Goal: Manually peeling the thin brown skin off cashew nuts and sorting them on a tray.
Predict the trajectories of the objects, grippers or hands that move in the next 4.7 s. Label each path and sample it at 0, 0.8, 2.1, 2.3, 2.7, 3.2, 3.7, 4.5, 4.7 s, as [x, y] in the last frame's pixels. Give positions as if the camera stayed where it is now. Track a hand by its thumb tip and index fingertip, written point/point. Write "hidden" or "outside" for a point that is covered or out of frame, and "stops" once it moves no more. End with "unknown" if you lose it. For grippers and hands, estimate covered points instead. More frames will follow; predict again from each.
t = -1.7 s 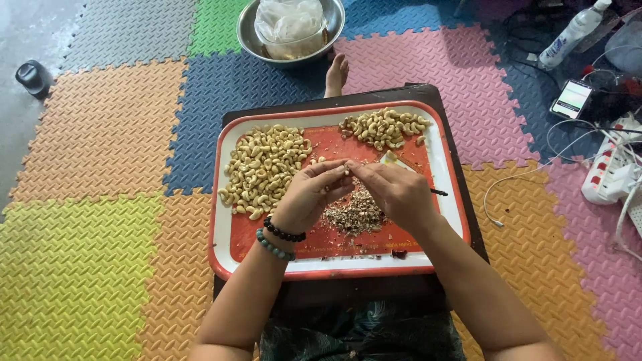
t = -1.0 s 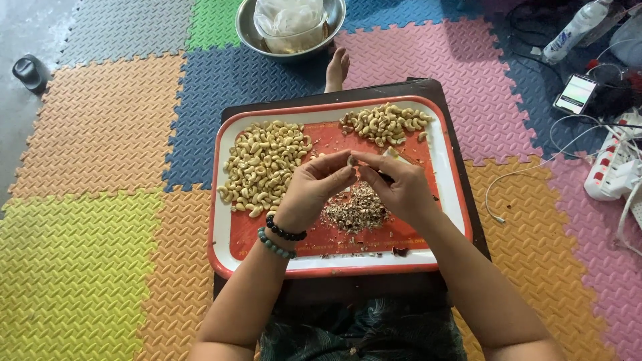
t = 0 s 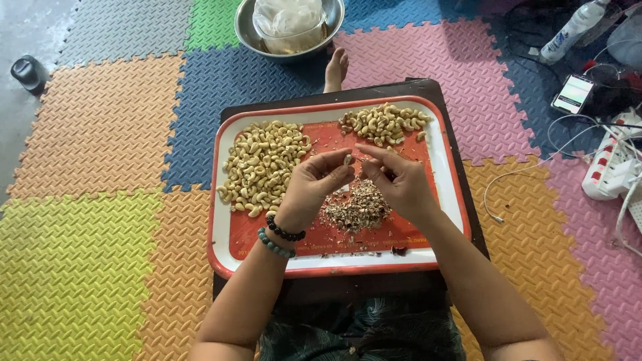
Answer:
small black peeling knife: [389, 174] [394, 176] [429, 158] [442, 146] [406, 174] [380, 177] stops
left hand: [345, 169]/[344, 152] [346, 168]/[346, 153] [344, 167]/[343, 156] [342, 164]/[341, 152] [337, 164]/[340, 154] [337, 161]/[333, 151] stops
right hand: [365, 164]/[359, 145] [362, 164]/[354, 151] [443, 114]/[427, 118] [463, 110]/[452, 113] [397, 129]/[386, 125] [356, 172]/[346, 157] [357, 169]/[349, 155] stops

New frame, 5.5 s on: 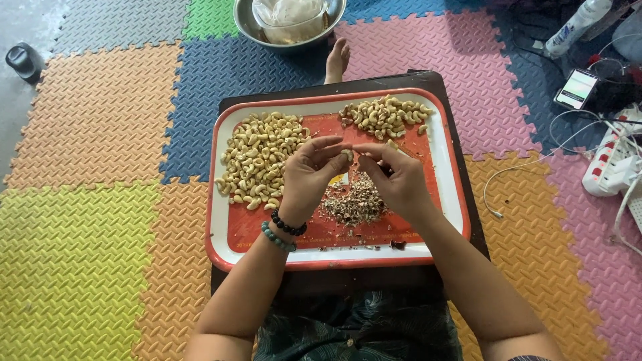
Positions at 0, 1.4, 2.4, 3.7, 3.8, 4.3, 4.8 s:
left hand: [344, 156]/[338, 137] [354, 162]/[343, 154] [347, 159]/[339, 155] [347, 163]/[337, 152] [348, 164]/[339, 151] [350, 163]/[337, 144] [350, 162]/[343, 150]

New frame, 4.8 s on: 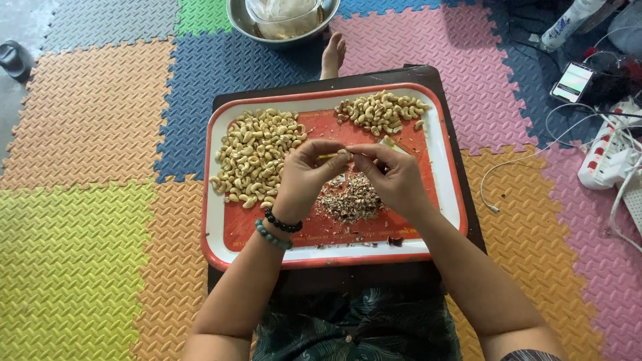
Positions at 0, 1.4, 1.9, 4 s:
right hand: [355, 155]/[348, 148] [355, 154]/[349, 146] [355, 155]/[350, 148] [480, 351]/[464, 248]

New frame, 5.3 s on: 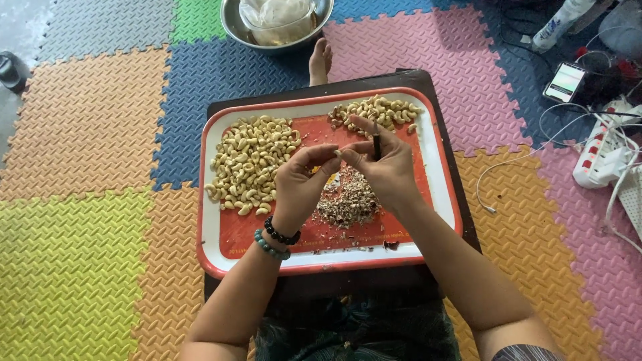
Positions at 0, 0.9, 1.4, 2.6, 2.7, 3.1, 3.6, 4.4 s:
small black peeling knife: [377, 146] [367, 156] [373, 154] [374, 155] [373, 156] [371, 163] [363, 165] [367, 171]
left hand: [337, 160]/[333, 145] [320, 151]/[329, 146] [333, 159]/[335, 149] [335, 161]/[338, 153] [334, 160]/[335, 152] [324, 150]/[325, 146] [321, 151]/[320, 144] [331, 159]/[323, 140]
right hand: [338, 154]/[352, 117] [340, 159]/[343, 130] [341, 160]/[350, 129] [337, 162]/[351, 121] [337, 162]/[349, 123] [350, 147]/[342, 125] [349, 158]/[337, 150] [338, 160]/[333, 146]

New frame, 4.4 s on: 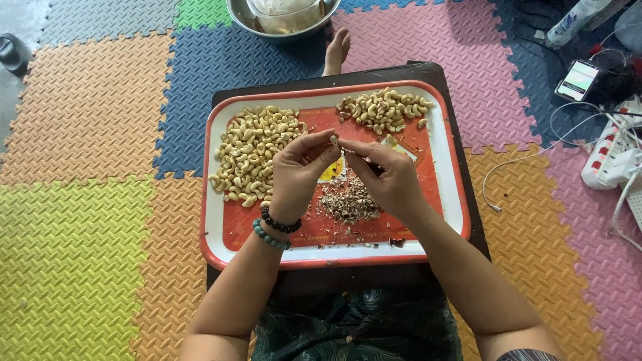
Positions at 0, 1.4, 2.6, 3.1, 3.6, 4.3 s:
cashew nut: [334, 140] [340, 141] [348, 145] [346, 146] stops
left hand: [339, 153]/[330, 133] [334, 150]/[339, 135] [338, 152]/[342, 139] [336, 152]/[342, 141] [336, 152]/[340, 141] [334, 148]/[338, 130]
right hand: [347, 154]/[341, 139] [349, 150]/[345, 133] [355, 144]/[350, 134] [354, 144]/[349, 134] [352, 146]/[347, 138] [354, 149]/[350, 135]

